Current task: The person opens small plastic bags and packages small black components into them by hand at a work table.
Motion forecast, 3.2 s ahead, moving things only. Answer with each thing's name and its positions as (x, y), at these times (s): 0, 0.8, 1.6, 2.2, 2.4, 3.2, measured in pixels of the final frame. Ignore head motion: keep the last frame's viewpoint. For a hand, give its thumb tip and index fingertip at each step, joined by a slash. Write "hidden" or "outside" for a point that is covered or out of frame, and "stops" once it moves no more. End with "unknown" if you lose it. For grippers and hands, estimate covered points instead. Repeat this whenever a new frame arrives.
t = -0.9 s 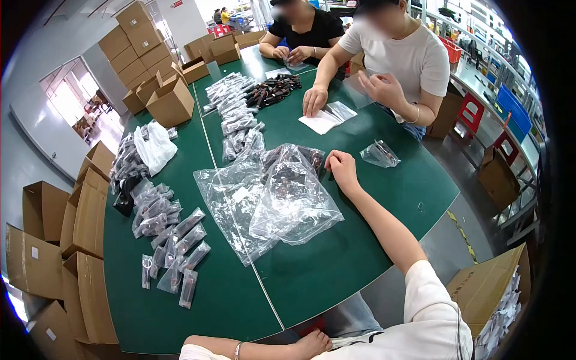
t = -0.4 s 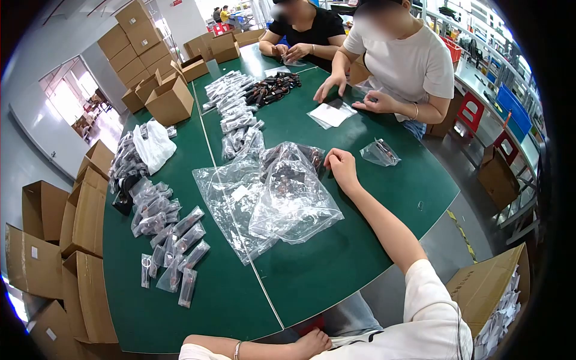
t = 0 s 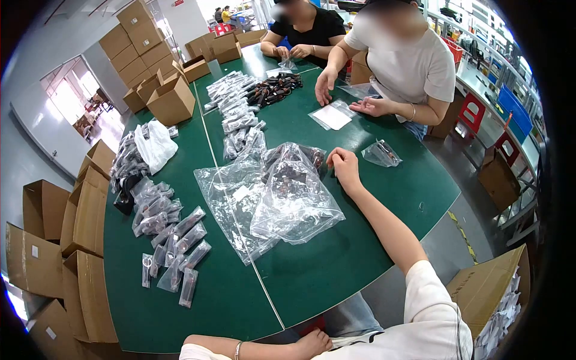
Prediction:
stack of small clear plastic bags: (337, 112) (337, 112) (333, 122) (336, 119) (334, 118) (330, 83)
left hand: (321, 343)/(329, 339) (357, 266)/(378, 252) (333, 118)/(315, 108) (333, 124)/(328, 111) (332, 123)/(329, 118) (329, 73)/(325, 76)
right hand: (335, 157)/(329, 163) (339, 145)/(333, 148) (329, 153)/(332, 140) stops

